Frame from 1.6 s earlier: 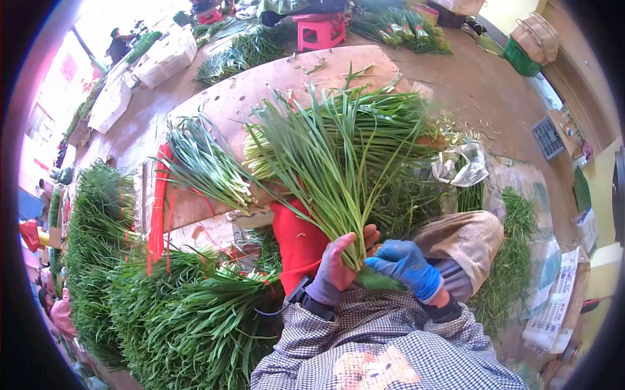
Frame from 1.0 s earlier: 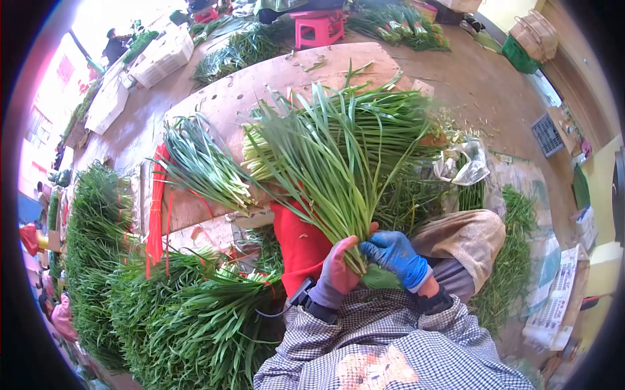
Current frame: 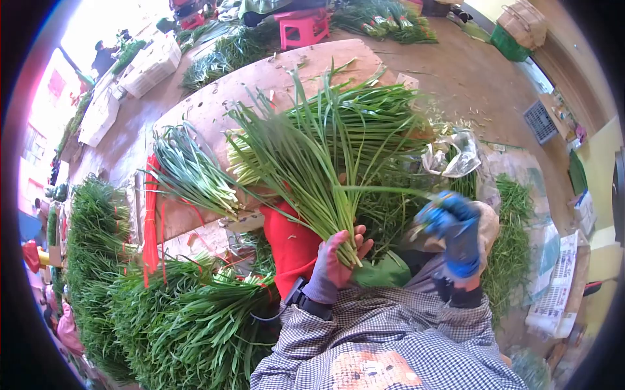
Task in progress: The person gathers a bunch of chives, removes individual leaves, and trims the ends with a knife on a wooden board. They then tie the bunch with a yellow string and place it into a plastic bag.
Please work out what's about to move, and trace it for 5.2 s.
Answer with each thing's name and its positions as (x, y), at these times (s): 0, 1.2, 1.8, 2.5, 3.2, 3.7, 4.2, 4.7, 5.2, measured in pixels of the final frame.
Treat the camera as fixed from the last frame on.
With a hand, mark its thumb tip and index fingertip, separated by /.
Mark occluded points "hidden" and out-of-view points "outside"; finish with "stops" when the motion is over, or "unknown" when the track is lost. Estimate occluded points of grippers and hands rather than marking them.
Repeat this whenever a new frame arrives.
right hand: (431, 210)/(428, 208) (379, 276)/(386, 277) (354, 263)/(362, 261) (366, 242)/(366, 242) (365, 250)/(370, 246) (366, 250)/(370, 244) (377, 254)/(378, 251) (389, 245)/(392, 240) (450, 222)/(453, 218)

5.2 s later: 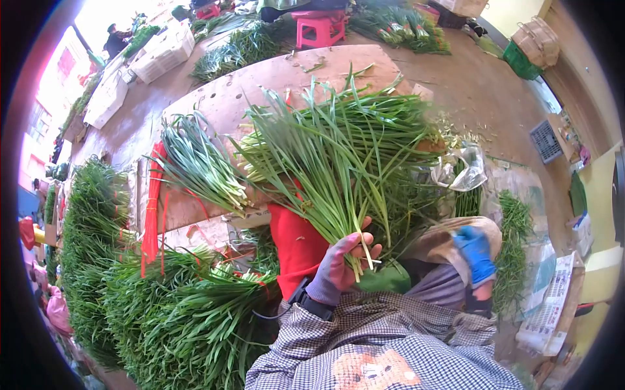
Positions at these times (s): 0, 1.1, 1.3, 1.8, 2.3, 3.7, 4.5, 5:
bunch of green chives: (325, 185) (328, 191) (325, 191) (323, 187) (325, 185) (335, 178) (425, 240) (431, 225)
loose chive leaf: hidden hidden (382, 269) (459, 228) hidden hidden hidden hidden
left hand: (355, 235)/(367, 222) (359, 238)/(374, 224) (355, 236)/(372, 220) (340, 233)/(358, 219) (359, 240)/(366, 234) (357, 248)/(361, 255) (367, 260)/(390, 216) (367, 258)/(384, 220)
right hand: (455, 235)/(458, 232) (374, 273)/(372, 268) (402, 284)/(401, 282) (533, 226)/(529, 227) (412, 245)/(413, 235) (401, 252)/(403, 247) (381, 278)/(365, 235) (408, 264)/(395, 211)

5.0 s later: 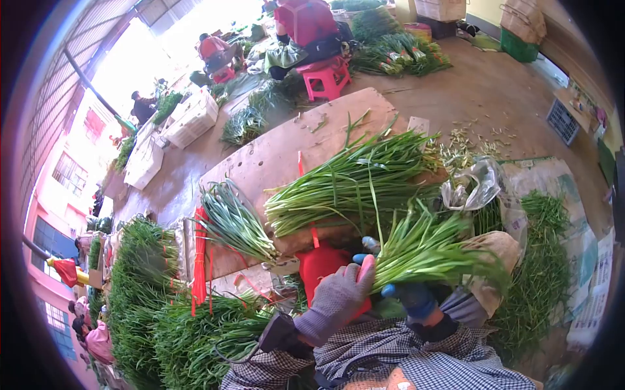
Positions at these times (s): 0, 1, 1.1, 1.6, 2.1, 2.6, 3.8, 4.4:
bunch of green chives: (425, 253) (358, 170) (351, 170) (336, 176) (336, 176) (336, 176) hidden hidden
left hand: (362, 289)/(369, 256) (283, 199)/(286, 184) (283, 199)/(287, 184) (272, 208)/(266, 181) (240, 208)/(242, 205) (268, 194)/(266, 176) (265, 217)/(262, 202) (275, 221)/(277, 216)
right hand: (382, 291)/(376, 248) (426, 145)/(432, 132) (428, 152)/(430, 139) (342, 226)/(340, 218) (350, 217)/(347, 212) (339, 210)/(336, 207) (351, 218)/(351, 212) (333, 226)/(329, 219)

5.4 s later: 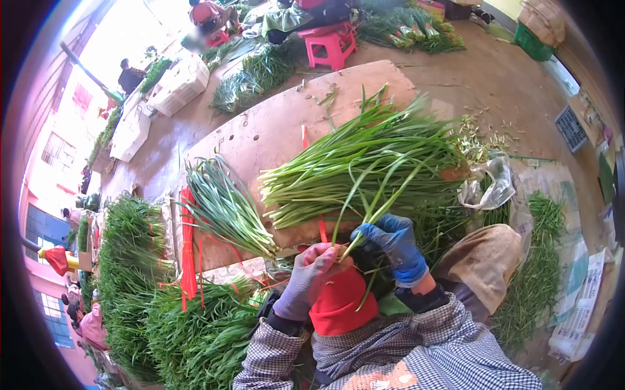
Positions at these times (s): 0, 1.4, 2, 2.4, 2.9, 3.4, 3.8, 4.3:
single chive stalk: (383, 207) (406, 195) (332, 144) (327, 144) hidden hidden hidden hidden
single chive stalk: hidden hidden hidden hidden hidden hidden (347, 195) (334, 155)
left hand: (331, 250)/(341, 249) (361, 255)/(364, 242) (281, 181)/(281, 170) (281, 182)/(280, 172) (270, 184)/(270, 167) (301, 196)/(301, 188) (291, 205)/(289, 200) (247, 172)/(236, 165)
right hand: (361, 227)/(359, 232) (384, 221)/(379, 213) (345, 190)/(361, 186) (385, 201)/(390, 204) (416, 281)/(417, 277) (404, 268)/(406, 264) (350, 216)/(357, 209) (406, 246)/(414, 245)

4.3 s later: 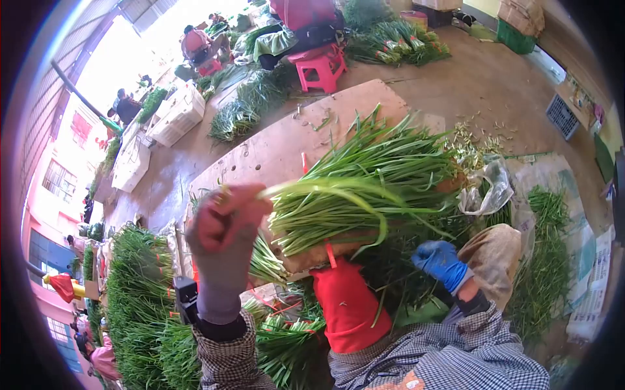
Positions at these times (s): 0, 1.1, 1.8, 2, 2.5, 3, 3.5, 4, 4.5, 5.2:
left hand: (260, 209)/(249, 202) (306, 195)/(288, 185) (373, 241)/(354, 181) (366, 224)/(349, 173) (359, 204)/(338, 164) (412, 229)/(416, 187) (498, 281)/(506, 267) (475, 280)/(469, 276) (510, 277)/(497, 281) (501, 262)/(498, 270)
right hand: (412, 259)/(420, 258) (389, 278)/(397, 277) (456, 259)/(456, 254) (477, 254)/(477, 250) (524, 280)/(526, 284) (500, 285)/(505, 278) (485, 278)/(498, 267) (476, 280)/(481, 278) (512, 261)/(512, 254) (517, 274)/(518, 272)

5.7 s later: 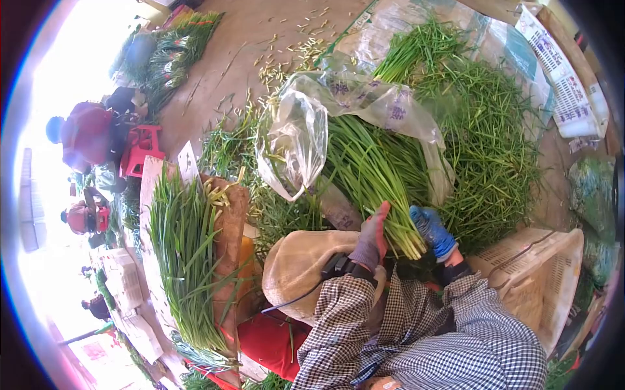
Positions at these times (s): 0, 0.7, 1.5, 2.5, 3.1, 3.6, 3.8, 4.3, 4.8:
bunch of green chives: (371, 180) (383, 169) (394, 152) (225, 317) outside outside outside (201, 386) (200, 341)
left hand: (386, 203)/(392, 207) (394, 199)/(394, 206) (377, 196)/(373, 210) outside/(225, 342) outside outside outside (235, 384)/(228, 367) (205, 323)/(200, 312)
right hand: (414, 207)/(406, 216) (416, 227)/(417, 203) (464, 197)/(465, 171) (334, 364)/(294, 381) (205, 296)/(186, 283) (232, 251)/(226, 242) (224, 250)/(223, 240) (194, 202)/(200, 192) (189, 174)/(184, 148)

